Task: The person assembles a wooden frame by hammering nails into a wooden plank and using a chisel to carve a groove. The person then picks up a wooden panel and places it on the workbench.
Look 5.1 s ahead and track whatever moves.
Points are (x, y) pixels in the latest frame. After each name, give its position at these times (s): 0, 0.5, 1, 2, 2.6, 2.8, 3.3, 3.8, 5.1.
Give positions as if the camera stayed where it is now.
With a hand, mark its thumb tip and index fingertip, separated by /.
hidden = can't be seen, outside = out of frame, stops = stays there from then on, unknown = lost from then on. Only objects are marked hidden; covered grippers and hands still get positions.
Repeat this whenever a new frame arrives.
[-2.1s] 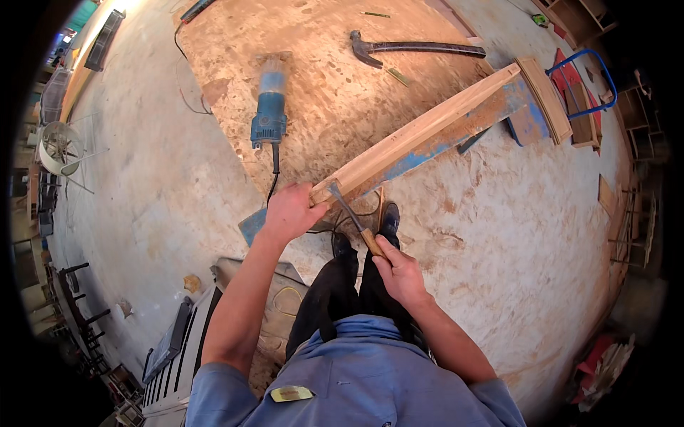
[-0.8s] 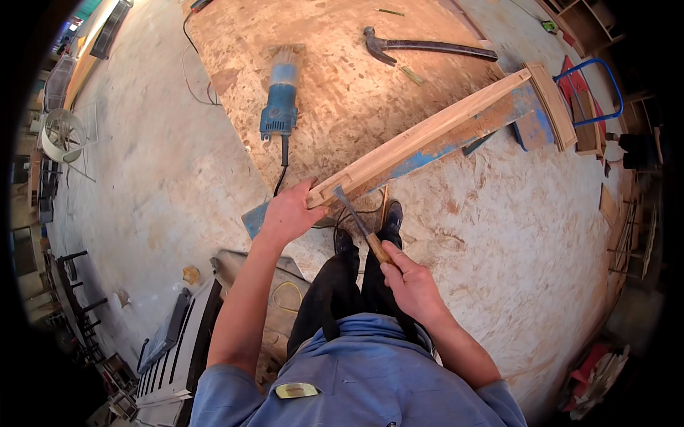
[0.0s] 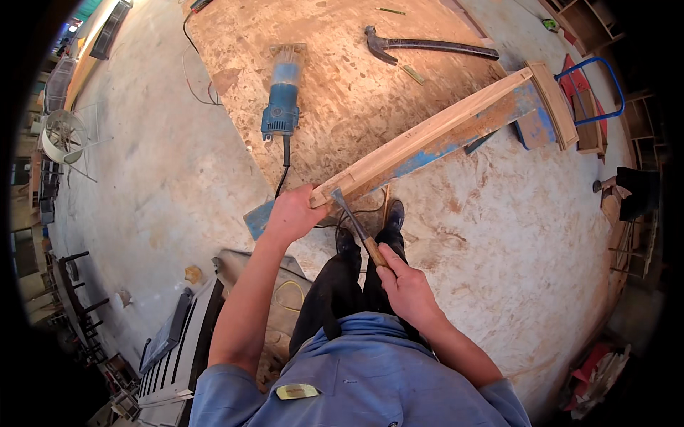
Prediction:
wood-handled chisel: (364, 237) (357, 240) (364, 239) (371, 240) (360, 234) (379, 225) (371, 232) (450, 217) (505, 183)
left hand: (325, 207)/(317, 191) (327, 208)/(317, 194) (327, 207)/(318, 191) (328, 210)/(319, 193) (326, 208)/(319, 192) (327, 209)/(321, 193) (328, 212)/(322, 195) (327, 212)/(312, 183) (332, 206)/(331, 190)
right hand: (379, 270)/(381, 246) (372, 268)/(366, 250) (381, 273)/(382, 250) (386, 272)/(388, 250) (374, 263)/(376, 243) (390, 265)/(391, 242) (386, 262)/(388, 240) (444, 256)/(445, 235) (506, 219)/(500, 198)

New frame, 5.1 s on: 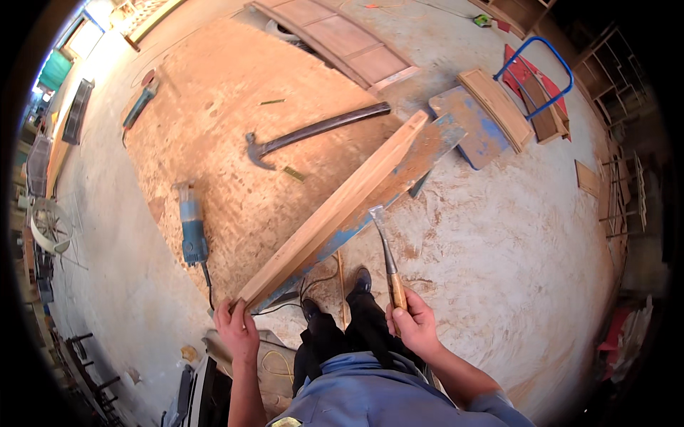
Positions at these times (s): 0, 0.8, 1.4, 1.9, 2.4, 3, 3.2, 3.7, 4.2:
wood-handled chisel: (392, 271) (419, 213) (417, 182) (400, 159) (327, 153) (296, 187) stops
framed wooden door panel: (338, 206) (335, 220) (337, 237) stops
small brass hinge: (294, 173) (294, 173) (294, 173) (295, 167) (244, 315) (244, 308) stops
left hand: (245, 315)/(240, 304) (363, 228)/(361, 207) (289, 186)/(286, 192) (300, 174)/(293, 177) (250, 317)/(255, 318) (250, 307)/(256, 308) (247, 307)/(256, 307) (251, 303)/(262, 304) (251, 301)/(263, 303)
right hand: (394, 309)/(389, 287) (428, 252)/(423, 237) (435, 212)/(425, 208) (421, 193)/(412, 188) (359, 169)/(353, 170) (328, 194)/(321, 193) stops

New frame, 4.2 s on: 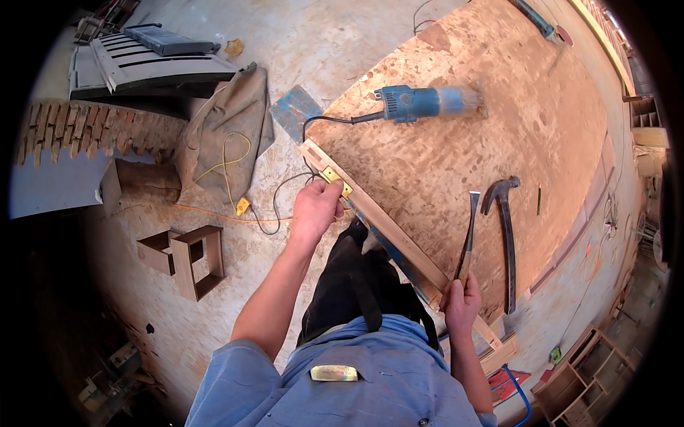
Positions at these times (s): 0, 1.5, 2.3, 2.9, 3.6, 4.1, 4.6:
wood-handled chisel: (467, 251) (493, 238) (477, 230) (477, 230) hidden hidden hidden
framed wooden door panel: (393, 233) (393, 233) (426, 267) (435, 297) (471, 364) (478, 371) (472, 361)
small brass hinge: (337, 181) (423, 180) (447, 199) hidden hidden hidden hidden
left hand: (338, 182)/(338, 198) (413, 189)/(407, 183) (399, 263)/(427, 240) (413, 335)/(428, 300) (476, 380)/(478, 373) (492, 377)/(494, 369) (479, 360)/(476, 354)
right hand: (456, 280)/(455, 269) (481, 264)/(488, 256) (472, 312)/(481, 307) (335, 368)/(332, 361) (312, 406)/(310, 401) outside outside

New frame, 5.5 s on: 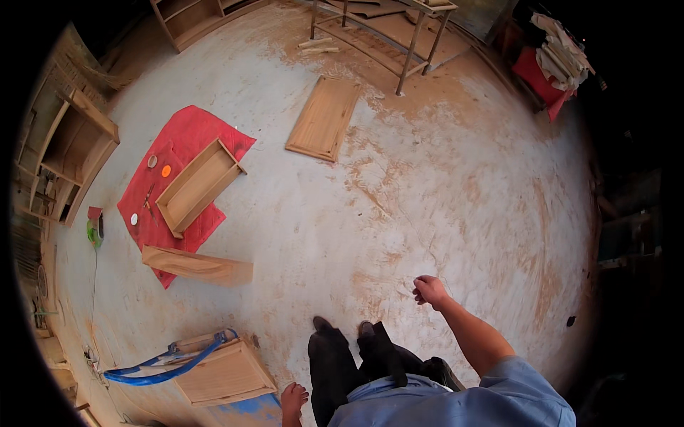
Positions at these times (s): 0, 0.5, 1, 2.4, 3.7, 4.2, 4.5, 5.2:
framed wooden door panel with dark knots: (324, 117) (324, 117) (324, 117) (327, 99) (345, 102) (351, 140) (355, 191) outside
left hand: (299, 387)/(297, 383) (281, 251)/(273, 251) (339, 212)/(325, 209) (343, 210)/(333, 211) (382, 183)/(389, 186) (516, 354)/(524, 342) (555, 192)/(553, 190) (470, 416)/(468, 400)
right hand: (415, 281)/(413, 283) (406, 206)/(408, 211) (348, 159)/(360, 160) (331, 93)/(339, 99) (342, 51)/(344, 65) (333, 99)/(336, 106) (323, 151)/(330, 162) outside

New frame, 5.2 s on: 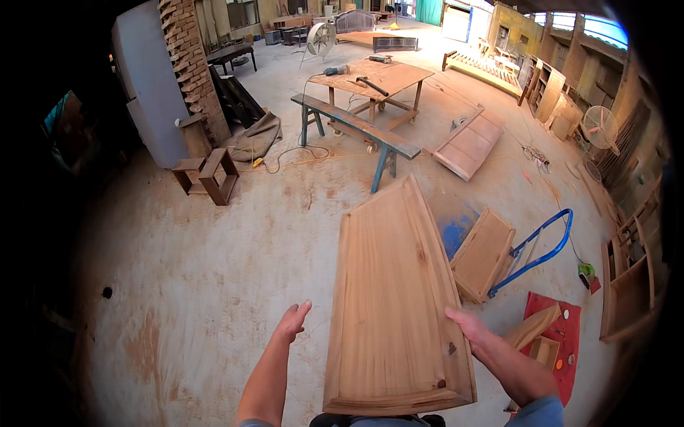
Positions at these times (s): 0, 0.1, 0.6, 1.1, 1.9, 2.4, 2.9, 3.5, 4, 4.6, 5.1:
framed wooden door panel with dark knots: (395, 304) (380, 237) (350, 133) (328, 161) (327, 104) (337, 93) (335, 97) (336, 95) (334, 85) (327, 91) (329, 92)
left hand: (306, 305)/(294, 310) (306, 256)/(307, 266) (316, 155)/(312, 150) (300, 162)/(303, 157) (314, 98)/(320, 96) (330, 87)/(335, 87) (329, 91)/(334, 91) (329, 90)/(334, 88) (326, 85)/(328, 78) (329, 89)/(331, 87) (331, 91)/(331, 88)
right hand: (444, 311)/(433, 315) (438, 274)/(428, 275) (392, 200)/(395, 200) (388, 154)/(397, 158) (385, 115)/(391, 117) (381, 102)/(387, 105) (378, 104)/(386, 107) (380, 103)/(388, 106) (368, 90)/(375, 89) (358, 95)/(361, 94) (355, 85)/(357, 87)

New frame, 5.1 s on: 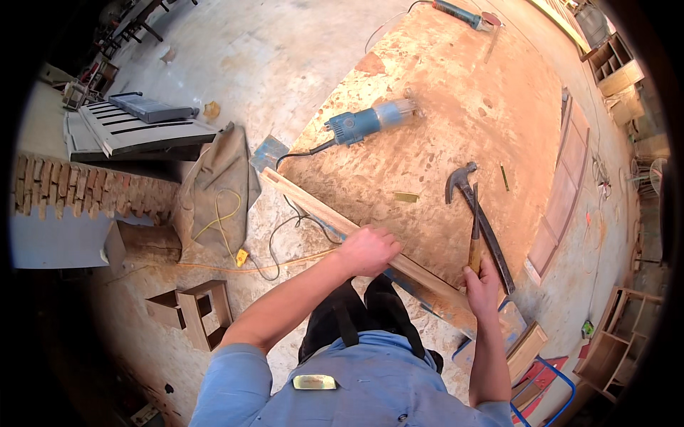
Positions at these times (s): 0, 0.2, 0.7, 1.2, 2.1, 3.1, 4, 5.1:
wood-handled chisel: (476, 237) (472, 243) (419, 252) (335, 258) (253, 178) stops
left hand: (386, 263)/(386, 252) (383, 263)/(385, 249) (389, 268)/(391, 243) (326, 250)/(327, 239) (284, 188)/(278, 182) (295, 194)/(286, 191) stops
right hand: (466, 269)/(467, 259) (462, 274)/(461, 265) (422, 291)/(421, 279) (449, 283)/(444, 258) (495, 233)/(497, 224) (477, 225)/(484, 207) stops

